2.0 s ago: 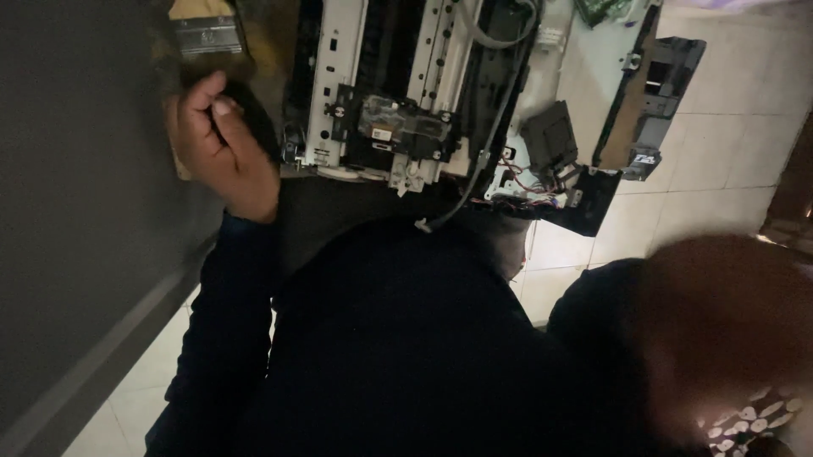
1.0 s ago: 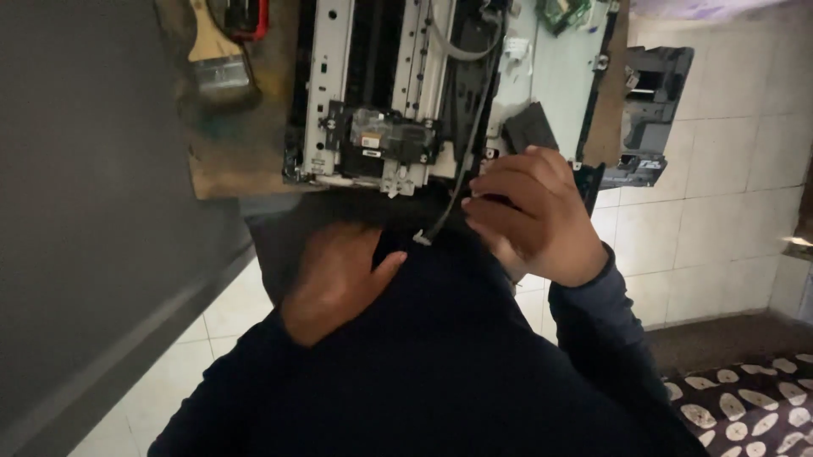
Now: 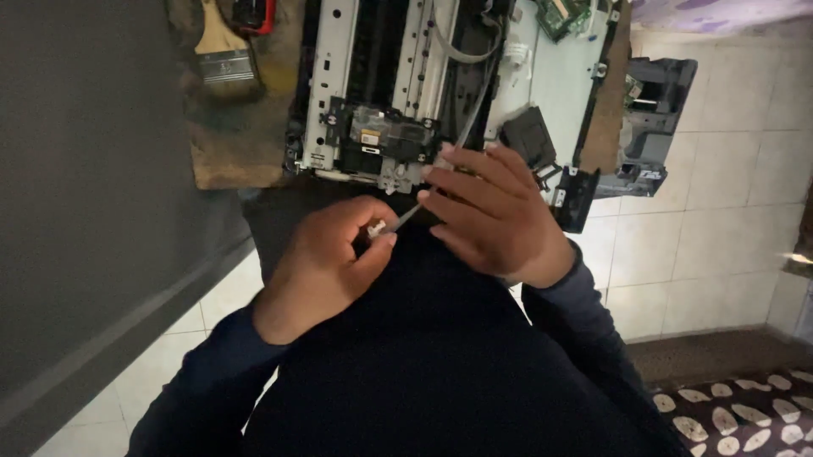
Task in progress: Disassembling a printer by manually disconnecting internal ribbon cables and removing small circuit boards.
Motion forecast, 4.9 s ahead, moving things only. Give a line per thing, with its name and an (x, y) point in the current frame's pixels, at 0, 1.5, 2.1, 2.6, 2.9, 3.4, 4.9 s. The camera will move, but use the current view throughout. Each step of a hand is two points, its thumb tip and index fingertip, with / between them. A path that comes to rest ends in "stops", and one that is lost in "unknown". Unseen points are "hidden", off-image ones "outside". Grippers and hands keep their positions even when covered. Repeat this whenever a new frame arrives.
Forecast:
left hand: (392, 236)/(393, 236) (432, 140)/(426, 134) (422, 141)/(418, 131) (428, 141)/(421, 135) (427, 141)/(421, 137) (426, 138)/(422, 136) (387, 174)/(391, 141)
right hand: (430, 222)/(426, 201) (446, 197)/(451, 180) (442, 201)/(446, 178) (441, 199)/(444, 175) (439, 196)/(443, 174) (440, 197)/(444, 176) (519, 26)/(521, 14)

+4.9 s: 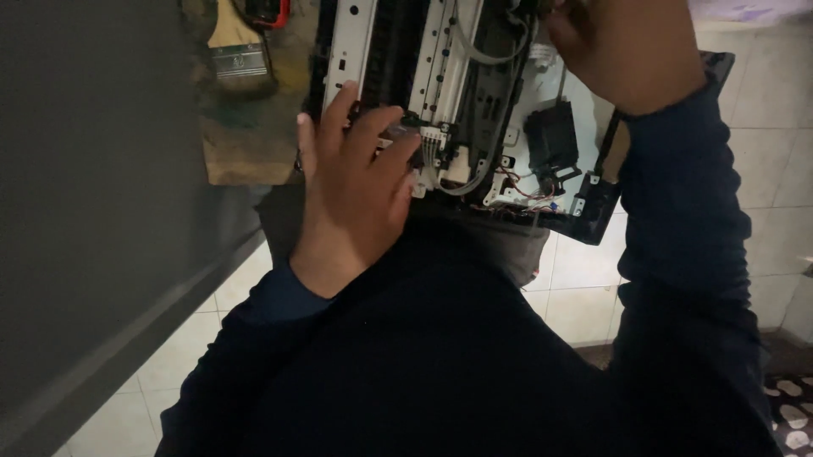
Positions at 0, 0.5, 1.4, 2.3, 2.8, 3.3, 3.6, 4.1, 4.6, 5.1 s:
black plastic cover: (551, 138) (551, 138) (551, 138) (551, 138) (551, 138) (551, 138) (551, 138) (551, 138) (555, 133) (570, 120)
left hand: (408, 177)/(414, 144) (423, 179)/(422, 148) (439, 187)/(439, 143) (438, 192)/(441, 148) (441, 182)/(438, 145) (310, 143)/(283, 80) (260, 126)/(235, 79) (259, 122)/(243, 85) (271, 124)/(270, 88) (274, 126)/(277, 89)
right hand: (554, 20)/(557, 6) (589, 12)/(590, 31) (435, 121)/(438, 122) (449, 119)/(432, 122) (473, 136)/(437, 129) (560, 162)/(522, 165) unknown

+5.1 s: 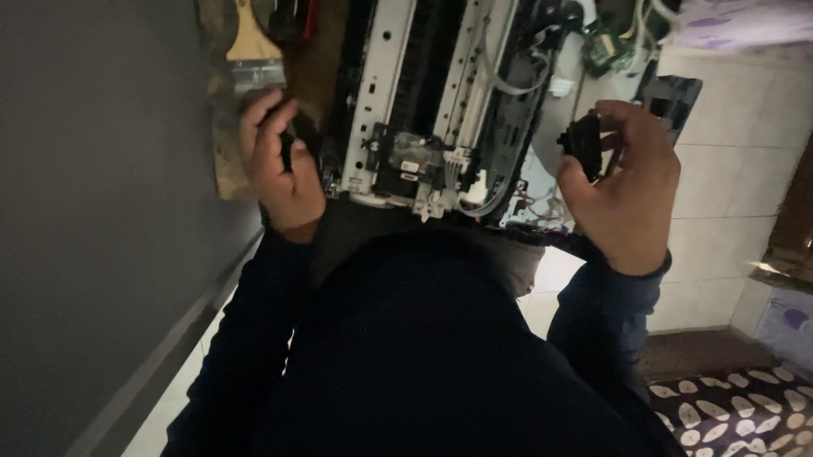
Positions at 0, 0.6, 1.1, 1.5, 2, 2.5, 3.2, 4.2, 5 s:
black plastic cover: (583, 145) (681, 167) (625, 123) (548, 140) (518, 147) (491, 155) (475, 152) (496, 128) (596, 161)
black print head carriage: (417, 163) (417, 163) (417, 163) (417, 163) (423, 160) (415, 175) (411, 173) (417, 135) (440, 143)
left hand: (290, 139)/(295, 102) (287, 138)/(300, 105) (304, 130)/(306, 107) (412, 182)/(415, 119) (414, 175)/(416, 132) (410, 184)/(415, 116) (401, 196)/(413, 132) (376, 142)/(383, 102) (363, 153)/(368, 121)
right hand: (572, 158)/(595, 113) (700, 187)/(713, 116) (638, 162)/(634, 109) (527, 175)/(557, 117) (500, 183)/(525, 128) (482, 184)/(496, 134) (460, 184)/(482, 139) (473, 152)/(502, 94) (589, 111)/(632, 87)

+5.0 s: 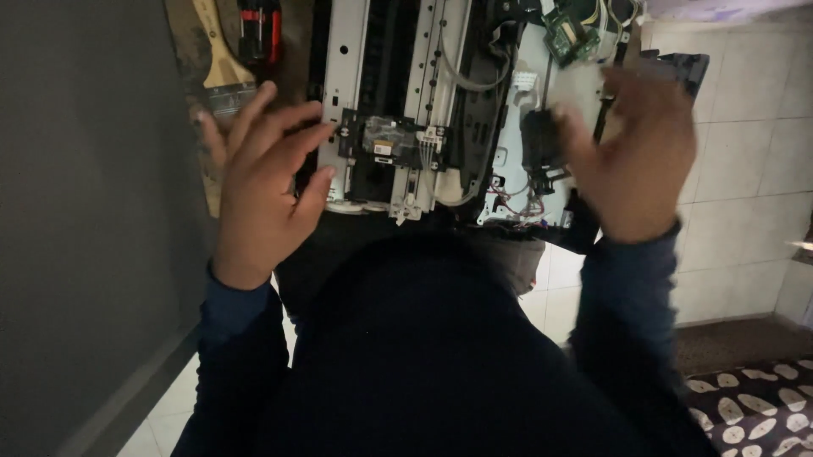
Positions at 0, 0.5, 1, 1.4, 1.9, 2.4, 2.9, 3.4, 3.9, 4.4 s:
small green circuit board with white ribbon cable: (572, 36) (562, 11) (504, 35) (421, 71) (383, 76) (430, 121) (446, 115) (439, 111) (440, 83) (387, 129)
left hand: (333, 165)/(333, 135) (331, 167)/(333, 131) (368, 170)/(361, 107) (443, 143)/(447, 115) (418, 136)/(418, 55) (414, 204)/(451, 91) (412, 210)/(451, 113) (401, 225)/(462, 107) (382, 159)/(379, 126) (375, 173)/(382, 159)
right hand: (555, 104)/(597, 76) (549, 39)/(562, 11) unknown

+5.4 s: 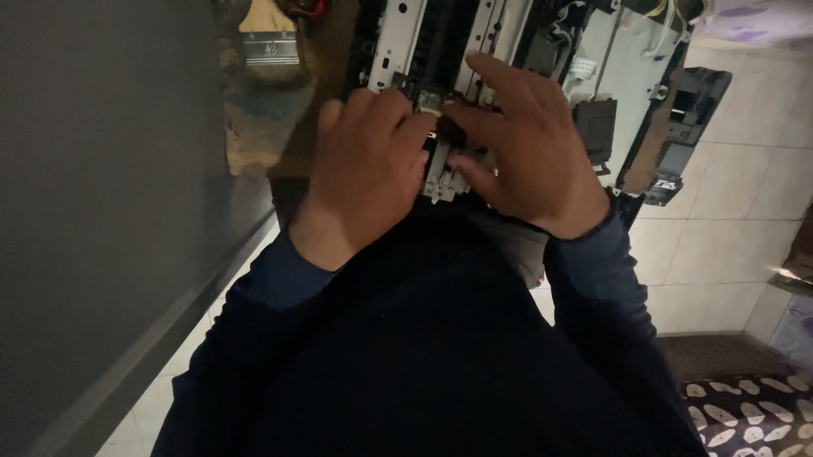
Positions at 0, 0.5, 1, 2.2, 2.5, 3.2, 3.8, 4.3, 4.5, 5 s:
small green circuit board with white ribbon cable: (434, 104) (445, 112) (447, 118) (430, 99) stops
left hand: (419, 152)/(428, 120) (431, 146)/(445, 99) (429, 147)/(439, 98) (404, 137)/(415, 129) (411, 138)/(415, 119) (407, 132)/(422, 106) (403, 133)/(418, 114) (407, 136)/(421, 111) stops
right hand: (457, 157)/(455, 105) (502, 152)/(521, 104) (510, 157)/(533, 109) (430, 168)/(445, 117) (422, 171)/(444, 116) (426, 173)/(441, 109) (405, 191)/(426, 111) (402, 186)/(427, 112) (397, 187)/(426, 113) (410, 186)/(428, 119)

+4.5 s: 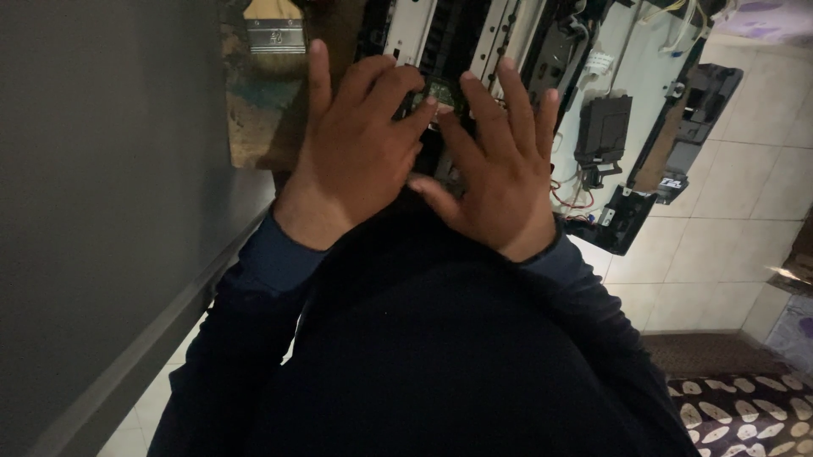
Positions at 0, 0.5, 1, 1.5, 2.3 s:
left hand: (416, 134)/(429, 106) (417, 137)/(426, 107) (423, 114)/(427, 101) (433, 83)/(422, 102) (438, 85)/(431, 92)
right hand: (406, 185)/(436, 109) (419, 185)/(438, 115) (467, 138)/(485, 101) (452, 108)/(458, 109) (466, 90)/(460, 113)

